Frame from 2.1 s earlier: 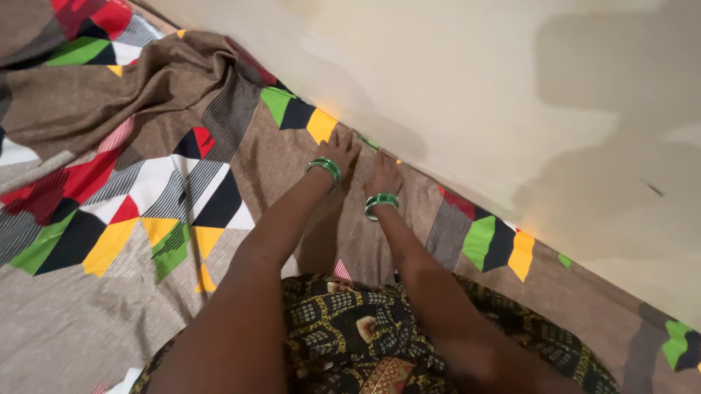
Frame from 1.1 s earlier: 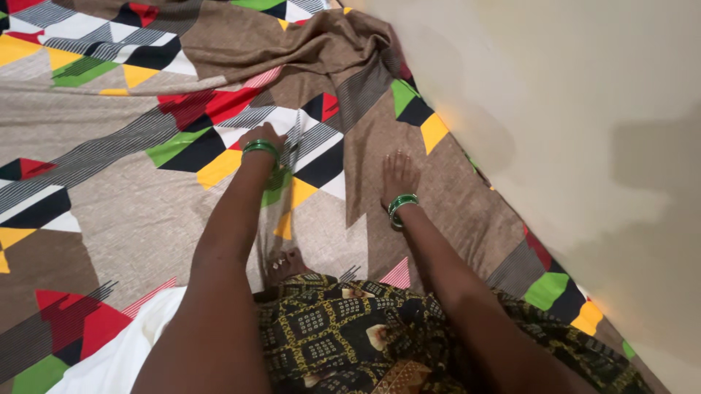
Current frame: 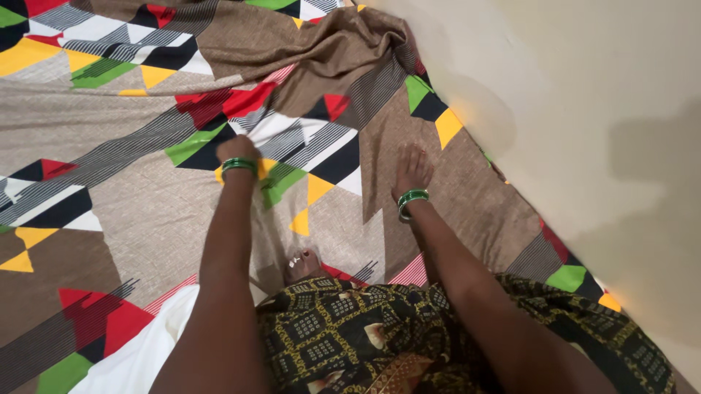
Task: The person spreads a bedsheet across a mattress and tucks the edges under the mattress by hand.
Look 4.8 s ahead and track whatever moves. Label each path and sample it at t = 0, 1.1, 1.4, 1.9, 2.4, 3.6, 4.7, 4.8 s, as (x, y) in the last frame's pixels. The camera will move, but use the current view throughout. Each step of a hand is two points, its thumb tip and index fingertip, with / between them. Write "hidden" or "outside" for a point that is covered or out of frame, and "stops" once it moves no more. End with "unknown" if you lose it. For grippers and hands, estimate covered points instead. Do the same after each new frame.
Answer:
brown bedsheet with colorful geometric pattern: (301, 137) (296, 144) (295, 144) (303, 146) (305, 154) (318, 162) (289, 179) (290, 179)
left hand: (248, 143)/(245, 145) (237, 169)/(219, 183) (236, 168)/(225, 170) (249, 160)/(238, 175) (252, 175)/(245, 182) (312, 163)/(308, 144) (253, 138)/(245, 131) (254, 124)/(251, 123)
right hand: (395, 184)/(406, 144) (397, 179)/(401, 140) (399, 179)/(401, 139) (394, 178)/(398, 141) (368, 201)/(360, 160) (369, 198)/(357, 160) (355, 182)/(327, 143) (352, 184)/(323, 145)

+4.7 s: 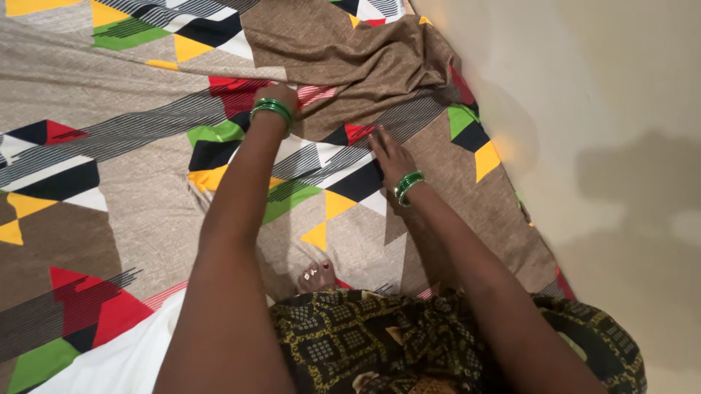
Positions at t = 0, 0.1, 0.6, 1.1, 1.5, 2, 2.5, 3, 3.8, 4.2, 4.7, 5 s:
brown bedsheet with colorful geometric pattern: (323, 162) (322, 162) (329, 166) (325, 165) (329, 146) (330, 148) (333, 145) (354, 153) (374, 143) (363, 150) (361, 156) (365, 159)
left hand: (296, 113)/(288, 105) (299, 99)/(295, 97) (305, 74)/(292, 34) (276, 47)/(265, 33) (297, 35)/(279, 2) (304, 52)/(282, 17) (315, 88)/(296, 48) (324, 127)/(316, 88) (318, 123)/(317, 92) (317, 126)/(317, 96) (321, 108)/(315, 103) (318, 117)/(309, 105)
right hand: (387, 179)/(370, 135) (384, 181)/(365, 136) (389, 174)/(373, 136) (383, 178)/(371, 137) (385, 170)/(375, 132) (387, 172)/(377, 133) (384, 167)/(375, 137) (407, 175)/(402, 148) (464, 126)/(448, 111) (523, 101)/(510, 89) (464, 193)/(449, 173) (484, 181)/(483, 175)

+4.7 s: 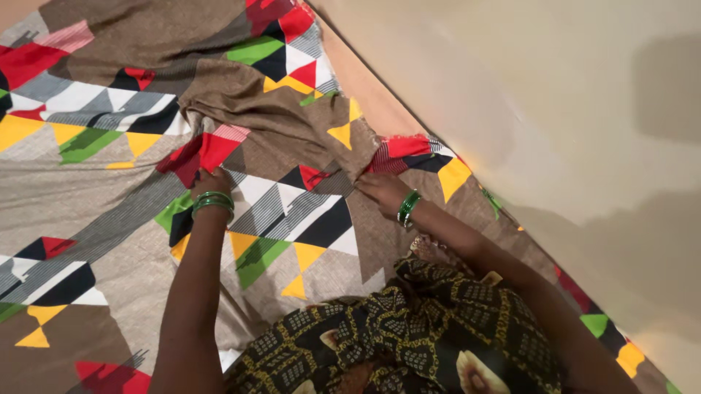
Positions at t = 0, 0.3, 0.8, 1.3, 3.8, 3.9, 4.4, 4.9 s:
brown bedsheet with colorful geometric pattern: (274, 202) (274, 206) (295, 211) (289, 200) (245, 182) (245, 176) (217, 156) (239, 181)
left hand: (221, 176)/(215, 173) (221, 185)/(209, 178) (308, 107)/(301, 99) (319, 132)/(307, 139) (254, 16)/(248, 15) (262, 18)/(256, 15) (313, 74)/(315, 59) (368, 141)/(369, 121)
right hand: (379, 197)/(357, 185) (384, 181)/(378, 177) (414, 179)/(405, 172) (422, 176)/(407, 170) (397, 155)/(386, 123) (393, 154)/(380, 128) (390, 176)/(392, 154) (422, 190)/(423, 161)

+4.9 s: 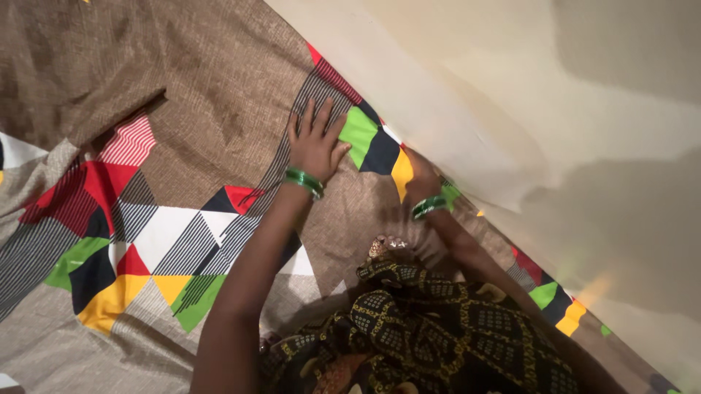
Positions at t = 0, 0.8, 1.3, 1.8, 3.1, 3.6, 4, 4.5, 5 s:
brown bedsheet with colorful geometric pattern: (208, 235) (213, 238) (222, 222) (236, 217) (243, 218) (239, 211) (235, 222) (219, 232) (219, 238)
left hand: (349, 144)/(344, 116) (357, 104)/(350, 91) (282, 144)/(272, 126) (212, 146)/(175, 124) (170, 200)/(139, 201) (162, 239)/(117, 248) (143, 251)/(113, 256) (76, 291)/(61, 288) (198, 281)/(165, 278)
right hand: (411, 177)/(408, 144) (392, 152)/(382, 115) (387, 145)/(371, 115) (355, 160)/(322, 131) (356, 161)/(325, 133) (355, 158)/(326, 132) (342, 191)/(296, 166) (280, 237)/(234, 238) (256, 238)/(221, 235)

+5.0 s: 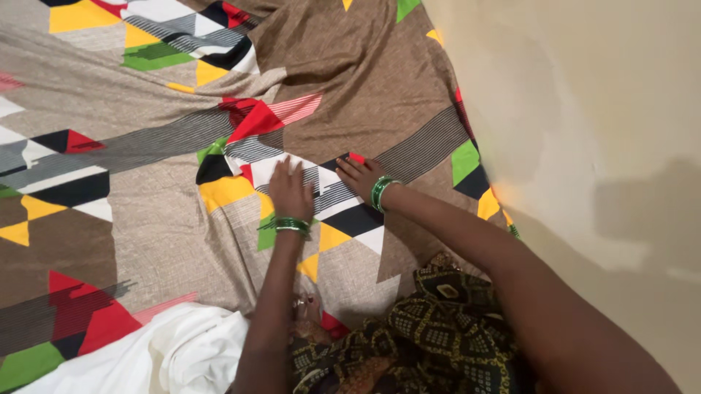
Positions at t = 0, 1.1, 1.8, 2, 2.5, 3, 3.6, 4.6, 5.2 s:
brown bedsheet with colorful geometric pattern: (318, 186) (315, 202) (315, 202) (315, 202) (315, 202) (315, 202) (315, 202) (288, 176) (300, 175)
left hand: (311, 185)/(297, 163) (375, 149)/(365, 127) (377, 89)/(360, 65) (378, 91)/(363, 64) (392, 132)/(362, 90) (401, 158)/(369, 113) (397, 142)/(363, 102) (332, 50)/(321, 8) (289, 15)/outside
right hand: (361, 189)/(339, 170) (405, 158)/(389, 130) (412, 97)/(402, 63) (409, 102)/(405, 64) (407, 129)/(405, 90) (409, 149)/(407, 117) (403, 128)/(403, 95) (360, 135)/(359, 75) (360, 128)/(360, 98)

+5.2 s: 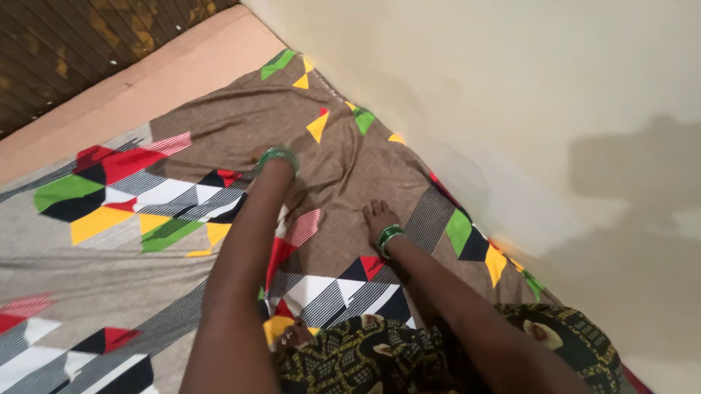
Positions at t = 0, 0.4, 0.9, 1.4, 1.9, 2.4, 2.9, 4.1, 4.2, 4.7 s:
brown bedsheet with colorful geometric pattern: (334, 290) (335, 292) (335, 289) (344, 294) (350, 307) (358, 310) (370, 307) (367, 309) (363, 308) (339, 289)
left hand: (293, 169)/(289, 154) (281, 177)/(276, 169) (293, 180)/(288, 171) (312, 223)/(312, 222) (308, 213)/(298, 189) (296, 201)/(284, 177) (288, 204)/(266, 190) (275, 195)/(272, 197) (262, 182)/(257, 186) (263, 160)/(245, 142)
right hand: (374, 232)/(366, 207) (373, 232)/(367, 204) (377, 235)/(369, 205) (377, 235)/(372, 210) (364, 214)/(358, 193) (332, 214)/(313, 187) (330, 209)/(321, 193) (321, 178)/(313, 158) (313, 167)/(304, 143) (296, 146)/(282, 133)

